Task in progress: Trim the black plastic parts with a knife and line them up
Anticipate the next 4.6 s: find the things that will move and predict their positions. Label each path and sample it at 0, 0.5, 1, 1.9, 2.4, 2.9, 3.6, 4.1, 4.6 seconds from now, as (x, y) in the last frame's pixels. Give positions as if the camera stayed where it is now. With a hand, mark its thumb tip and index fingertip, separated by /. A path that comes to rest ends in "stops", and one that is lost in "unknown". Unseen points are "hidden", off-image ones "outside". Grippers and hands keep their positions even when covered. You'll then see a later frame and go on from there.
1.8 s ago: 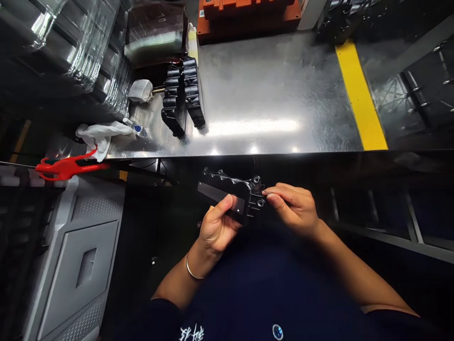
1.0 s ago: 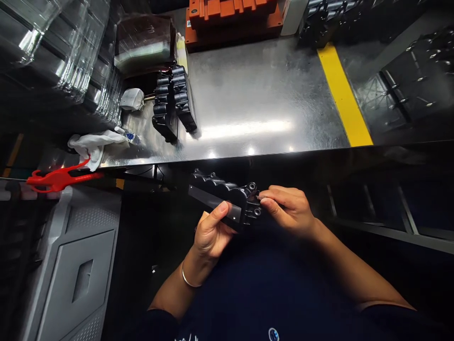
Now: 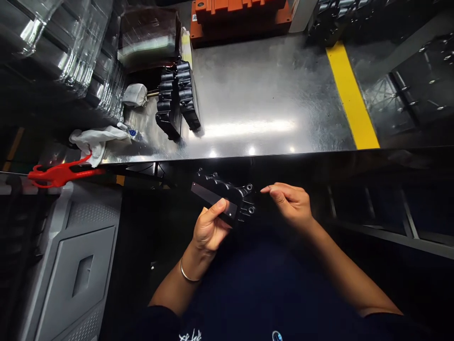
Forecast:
black plastic ribbed housing: (221, 196) (226, 203) (201, 193) (207, 196) (226, 200) (235, 203) (239, 201) (239, 197) (244, 224)
slim trimming knife: (281, 194) (270, 185) (267, 203) (270, 194) (293, 199) (294, 189) (294, 199) (274, 201) (276, 211)
left hand: (228, 202)/(228, 210) (230, 211)/(231, 212) (222, 206)/(226, 216) (225, 199)/(228, 200) (240, 208)/(241, 213) (238, 206)/(240, 204) (237, 202)/(238, 202) (227, 195)/(230, 199) (240, 206)/(236, 215)
right hand: (268, 188)/(259, 192) (264, 177)/(257, 183) (251, 204)/(249, 214) (258, 193)/(254, 195) (265, 225)/(278, 228) (259, 225)/(283, 214) (262, 229)/(272, 214) (248, 209)/(247, 185) (254, 208)/(249, 209)

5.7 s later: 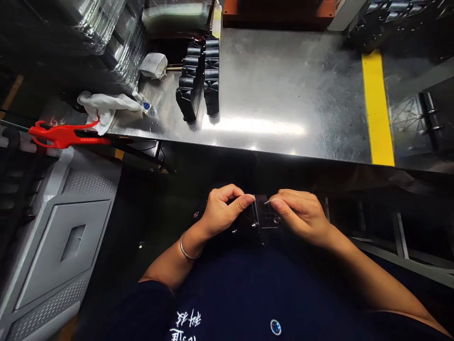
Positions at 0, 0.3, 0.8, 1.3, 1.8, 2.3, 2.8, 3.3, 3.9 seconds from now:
black plastic ribbed housing: (255, 216) (253, 217) (252, 215) (252, 214) (252, 209) (250, 204) stops
slim trimming knife: (289, 202) (288, 207) (290, 205) (299, 220) (292, 203) (291, 214) (296, 191) (295, 192) (294, 196)
left hand: (257, 196)/(243, 206) (257, 197)/(243, 207) (254, 194)/(240, 204) (251, 194)/(239, 204) (249, 185)/(240, 199) (244, 178)/(238, 193) (246, 177)/(242, 191) stops
right hand: (273, 202)/(273, 214) (274, 211)/(288, 227) (274, 206)/(271, 214) (289, 224)/(283, 233) (265, 214)/(278, 211) (276, 220)/(283, 225) (276, 187)/(273, 189) (279, 188)/(275, 189) (274, 193)/(271, 196)

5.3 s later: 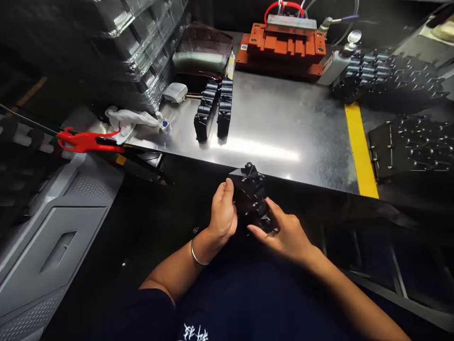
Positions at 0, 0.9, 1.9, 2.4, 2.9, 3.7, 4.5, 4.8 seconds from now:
black plastic ribbed housing: (252, 199) (240, 109) stops
black plastic ribbed housing: (384, 150) outside (268, 189) (261, 187) stops
slim trimming knife: (282, 230) outside (308, 177) (313, 168) (311, 183) (313, 183) (309, 189) (308, 194)
left hand: (232, 178)/(238, 185) (233, 193)/(226, 191) (260, 189)/(255, 178) (256, 188)/(254, 178) stops
right hand: (257, 226)/(263, 197) (410, 135)/(420, 133) (283, 162)/(282, 165) (278, 159)/(282, 165) (282, 177)/(284, 182) (279, 179)/(283, 184) (280, 182)/(281, 185) (280, 184)/(282, 187)

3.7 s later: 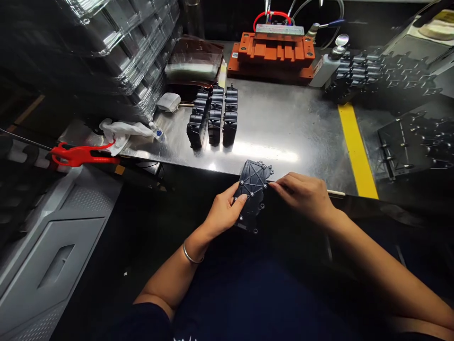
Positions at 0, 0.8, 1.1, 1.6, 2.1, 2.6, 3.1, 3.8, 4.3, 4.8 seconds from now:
black plastic ribbed housing: (253, 195) (252, 196) (252, 196) (259, 220) (255, 202) (239, 199) (238, 201) (257, 225) (256, 234) (242, 205)
slim trimming knife: (306, 188) (303, 194) (302, 199) (312, 191) (300, 206) (293, 220) (287, 229) (289, 230) (283, 227) (297, 219)
left hand: (247, 195)/(249, 185) (247, 195)/(249, 184) (247, 195)/(248, 184) (251, 222)/(262, 210) (237, 221)/(239, 202) (233, 198)/(229, 196) (241, 209)/(234, 195) (237, 217)/(239, 204) (240, 224)/(243, 213) (239, 221)/(235, 199)
right hand: (272, 184)/(277, 189) (274, 188)/(276, 190) (274, 190)/(276, 192) (285, 189)/(285, 185) (278, 201)/(273, 202) (270, 214)/(270, 221) (267, 220)/(272, 232) (280, 220)/(260, 213) (265, 221)/(259, 221) (267, 222)/(266, 198)

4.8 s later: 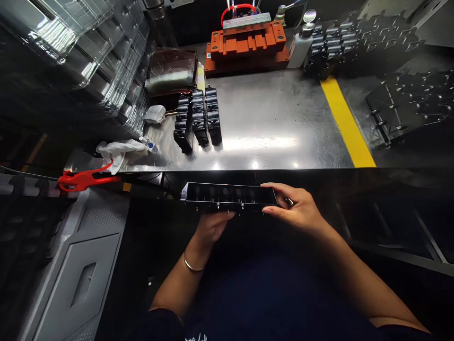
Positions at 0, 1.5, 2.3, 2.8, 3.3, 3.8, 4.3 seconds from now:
black plastic ribbed housing: (228, 197) (197, 195) (228, 196) (244, 208) (234, 235) (235, 238) (245, 220)
slim trimming knife: (289, 201) (271, 213) (275, 235) (286, 188) (307, 186) (290, 188) (295, 198)
left hand: (235, 213)/(229, 193) (212, 198)/(199, 184) (224, 190)/(225, 185) (246, 217)/(242, 189) (231, 227)/(251, 216) (230, 223)/(251, 231) (249, 228)/(250, 204)
right hand: (261, 209)/(259, 187) (255, 216)/(252, 212) (261, 238)/(256, 236) (265, 186)/(263, 186) (286, 205)/(280, 201) (273, 198)/(269, 194) (270, 193)/(266, 198)

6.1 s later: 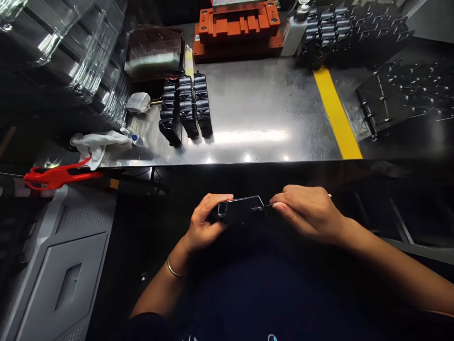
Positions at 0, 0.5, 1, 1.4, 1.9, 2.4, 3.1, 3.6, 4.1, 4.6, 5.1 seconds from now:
black plastic ribbed housing: (241, 214) (249, 229) (242, 220) (239, 223) (241, 222) (240, 221) (226, 191) (224, 200) (223, 202) stops
slim trimming knife: (298, 201) (292, 199) (288, 205) (283, 201) (285, 202) (286, 202) (266, 198) (261, 195) (259, 197) (267, 204) (273, 224)
left hand: (232, 219)/(231, 199) (235, 235)/(240, 215) (232, 228)/(237, 206) (231, 221)/(238, 216) (233, 219)/(241, 210) (232, 219)/(242, 208) (221, 197)/(221, 192) (220, 196)/(224, 195) (221, 200)/(224, 200) (221, 198)/(224, 198) (225, 222)/(228, 200)
right hand: (276, 204)/(275, 210) (270, 202)/(269, 208) (273, 244)/(273, 215) (263, 240)/(270, 212) (260, 232)/(278, 215) (261, 228)/(280, 218) (248, 193)/(248, 196) (258, 191)/(247, 187) (248, 190)/(249, 192) (257, 206)/(253, 206) (265, 244)/(260, 235)

